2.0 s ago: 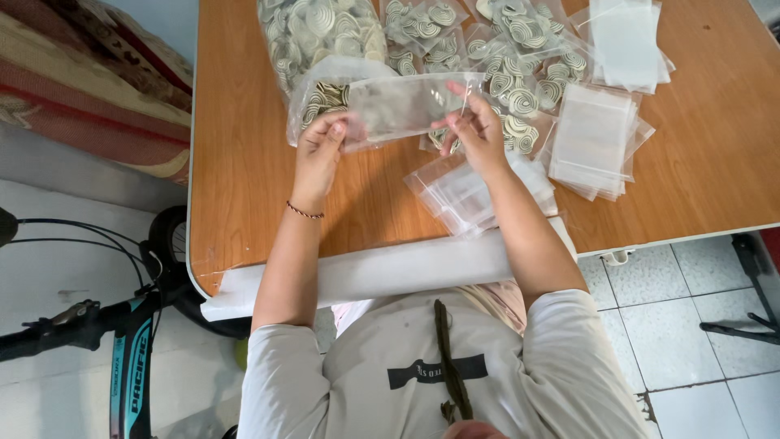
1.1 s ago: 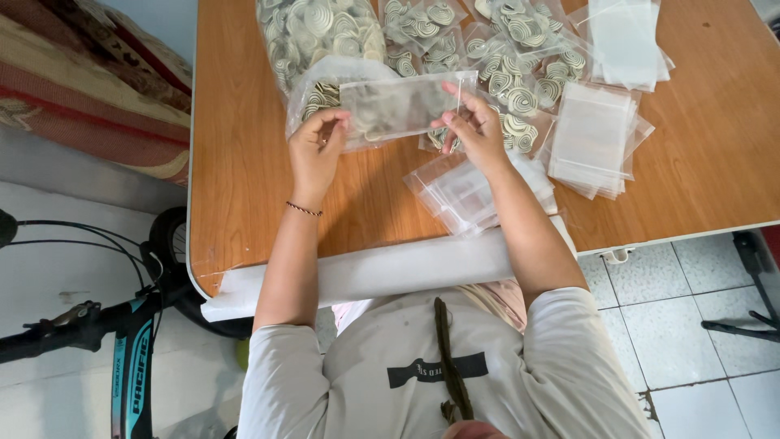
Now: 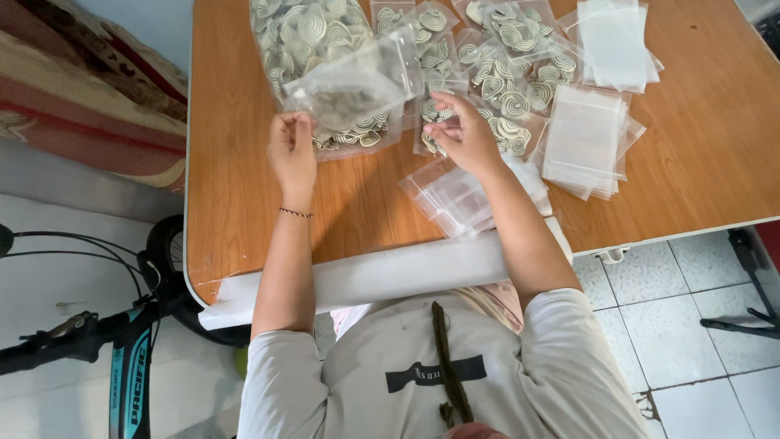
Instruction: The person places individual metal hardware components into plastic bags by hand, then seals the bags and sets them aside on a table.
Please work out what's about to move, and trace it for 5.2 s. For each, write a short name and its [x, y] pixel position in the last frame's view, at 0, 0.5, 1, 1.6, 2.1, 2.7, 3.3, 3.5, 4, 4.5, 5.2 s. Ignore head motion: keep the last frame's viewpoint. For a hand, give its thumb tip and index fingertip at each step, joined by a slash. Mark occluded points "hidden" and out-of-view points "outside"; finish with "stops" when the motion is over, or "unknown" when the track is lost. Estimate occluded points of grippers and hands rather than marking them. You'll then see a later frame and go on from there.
clear zip bag: [353, 83] [330, 65] [330, 67] [363, 98] [375, 109] [367, 119] [369, 121] [368, 121] [370, 120] [371, 118] [377, 115]
small zip bag filled with spiral discs: [439, 118] [445, 94] [439, 74] [429, 73] stops
left hand: [302, 118]/[304, 117] [279, 114]/[280, 110] [285, 116]/[286, 113] [320, 119]/[321, 112] [325, 120]/[328, 113] [315, 117]/[313, 112] [316, 118]/[313, 109] [321, 119]/[319, 113] [312, 117]/[316, 117] [312, 118]/[316, 116] [333, 128]/[323, 123]
right hand: [429, 129]/[433, 97] [417, 162]/[423, 123] [413, 158]/[425, 115] [432, 119]/[434, 92] [437, 112]/[441, 94] [434, 119]/[426, 117] [430, 127]/[431, 106] [426, 128]/[427, 113] [431, 120]/[430, 113] [431, 119]/[436, 114] [427, 124]/[434, 118]

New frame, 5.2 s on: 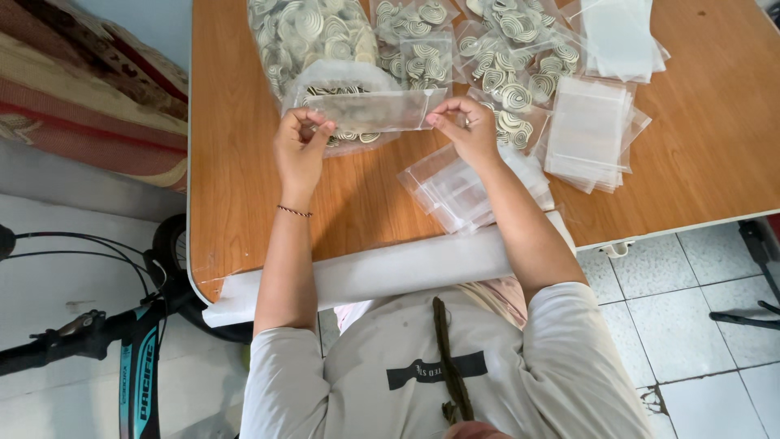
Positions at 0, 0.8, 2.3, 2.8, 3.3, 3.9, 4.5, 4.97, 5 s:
clear zip bag: [375, 111] [381, 107] [391, 109] [389, 112] [389, 114] [389, 118] [379, 151] [357, 171] [356, 171]
left hand: [331, 124]/[321, 120] [332, 123]/[329, 118] [333, 120]/[334, 115] [330, 120]/[330, 116] [332, 120]/[334, 113] [328, 123]/[329, 120] [358, 144]/[339, 112] [394, 202]/[381, 128] [391, 198]/[380, 127]
right hand: [427, 119]/[434, 112] [429, 112]/[431, 106] [437, 113]/[431, 94] [431, 109]/[435, 110] [434, 105]/[433, 103] [437, 107]/[438, 96] [431, 107]/[410, 120] [409, 129]/[392, 139] [408, 130]/[391, 140]

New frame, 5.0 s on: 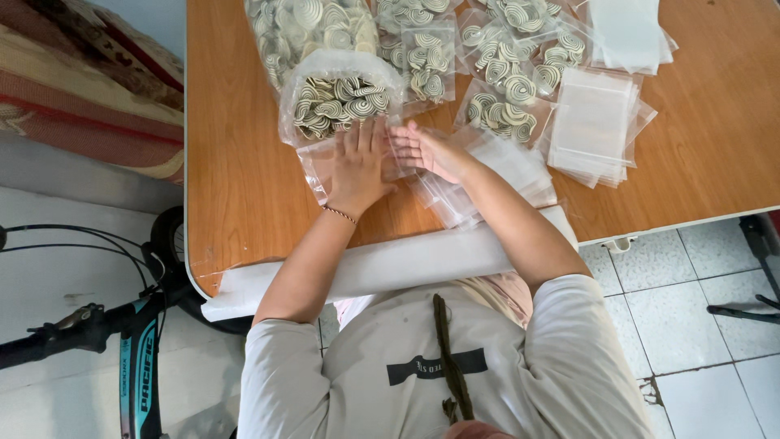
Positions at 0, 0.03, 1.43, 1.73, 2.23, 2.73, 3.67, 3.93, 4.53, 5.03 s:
left hand: [394, 195]/[381, 119] [391, 191]/[380, 118] [408, 194]/[378, 135] [407, 195]/[376, 139] [406, 197]/[375, 141] stops
right hand: [409, 120]/[392, 131] [408, 121]/[391, 131] [400, 135]/[405, 102] [398, 138]/[402, 108] [402, 134]/[391, 121] [399, 144]/[387, 121] [400, 145]/[387, 123] [400, 146]/[385, 124] [399, 147]/[386, 129] [399, 149]/[386, 132]

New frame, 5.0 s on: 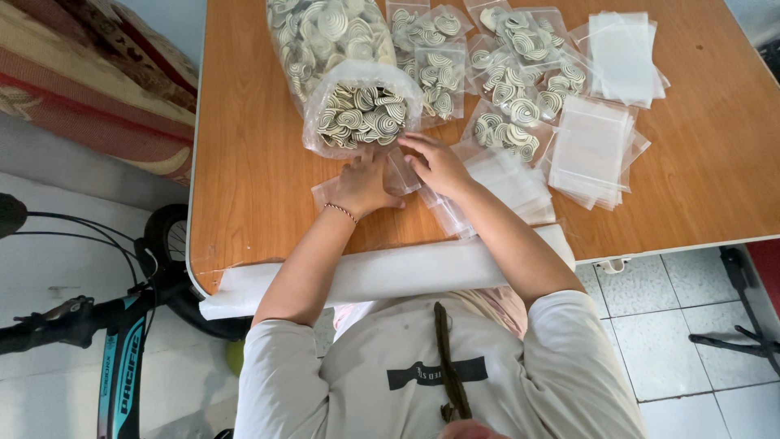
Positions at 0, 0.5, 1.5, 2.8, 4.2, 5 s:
clear zip bag: [366, 182] [366, 183] [366, 184] [361, 186] [371, 172] [383, 162]
left hand: [408, 208]/[383, 155] [410, 209]/[385, 154] [407, 210]/[384, 157] [406, 208]/[375, 162] [415, 196]/[380, 144] [415, 177]/[385, 125]
right hand: [408, 160]/[397, 142] [411, 158]/[397, 138] [422, 136]/[411, 129] [350, 138]/[336, 133] [418, 113]/[413, 94] [415, 126]/[413, 103]

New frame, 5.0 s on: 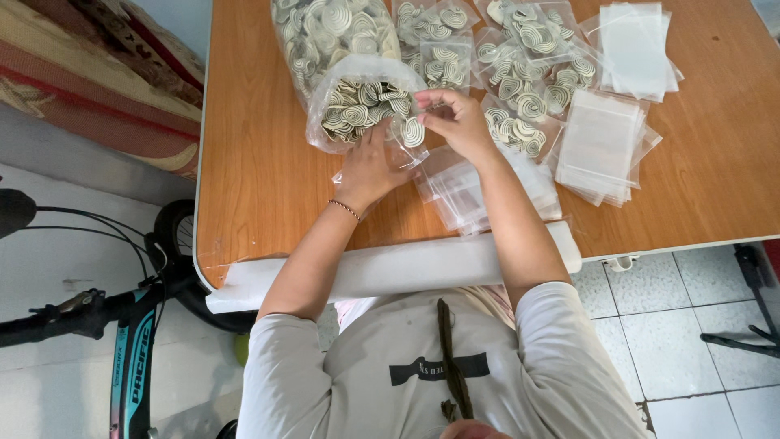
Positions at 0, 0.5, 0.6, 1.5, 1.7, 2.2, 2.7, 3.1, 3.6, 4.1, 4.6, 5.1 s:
clear zip bag: [388, 159] [394, 148] [398, 148] [441, 118] [438, 127] [435, 132] [432, 133] [434, 130] [428, 124] [417, 131] [432, 123] [432, 122]
striped spiral disc: [413, 132] [398, 114] hidden hidden hidden hidden hidden hidden hidden hidden hidden hidden
striped spiral disc: hidden hidden hidden hidden hidden hidden hidden hidden [395, 116] [408, 130] hidden hidden
left hand: [420, 174]/[390, 121] [426, 162]/[385, 103] [430, 174]/[375, 94] [382, 125]/[358, 93] [401, 148]/[396, 122] [412, 166]/[405, 130] [423, 152]/[406, 118] [421, 150]/[407, 114] [385, 113]/[392, 110] [389, 135]/[402, 115] [416, 181]/[409, 141] [405, 173]/[411, 147]
right hand: [420, 123]/[418, 99] [417, 164]/[402, 89] [403, 185]/[390, 103] [431, 145]/[433, 93] [434, 155]/[432, 108] [433, 159]/[431, 114] [428, 158]/[428, 114] [433, 155]/[429, 111] [416, 155]/[419, 100] [410, 162]/[409, 105] [415, 151]/[426, 91] [414, 150]/[424, 90]

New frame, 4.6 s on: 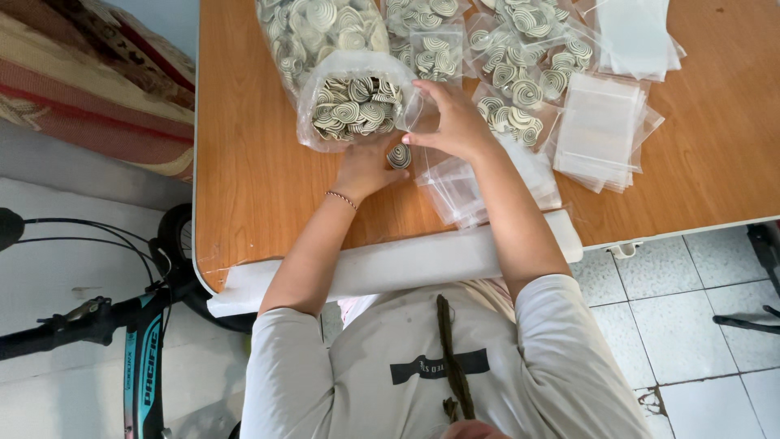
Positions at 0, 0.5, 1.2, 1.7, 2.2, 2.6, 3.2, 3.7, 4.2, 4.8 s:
clear zip bag: [422, 117] [422, 116] [424, 119] [403, 130] [405, 129] [434, 107] [442, 99] [428, 104] [422, 112] [421, 115]
striped spiral disc: [399, 156] [398, 156] [375, 116] [391, 126] [416, 137] hidden hidden hidden hidden hidden
left hand: [410, 176]/[402, 135] [399, 168]/[404, 142] [358, 122]/[357, 110] [373, 128]/[371, 120] [367, 121]/[365, 114] [349, 121]/[349, 114] [371, 126]/[371, 119] [414, 148]/[404, 117] [405, 141]/[400, 120] [387, 134]/[387, 119]
right hand: [405, 147]/[414, 84] [405, 146]/[412, 83] [411, 150]/[412, 87] [399, 171]/[387, 102] [394, 174]/[390, 98] [403, 119]/[440, 42] [416, 102]/[446, 49] [410, 127]/[422, 65] [416, 149]/[415, 87] [416, 151]/[417, 88]

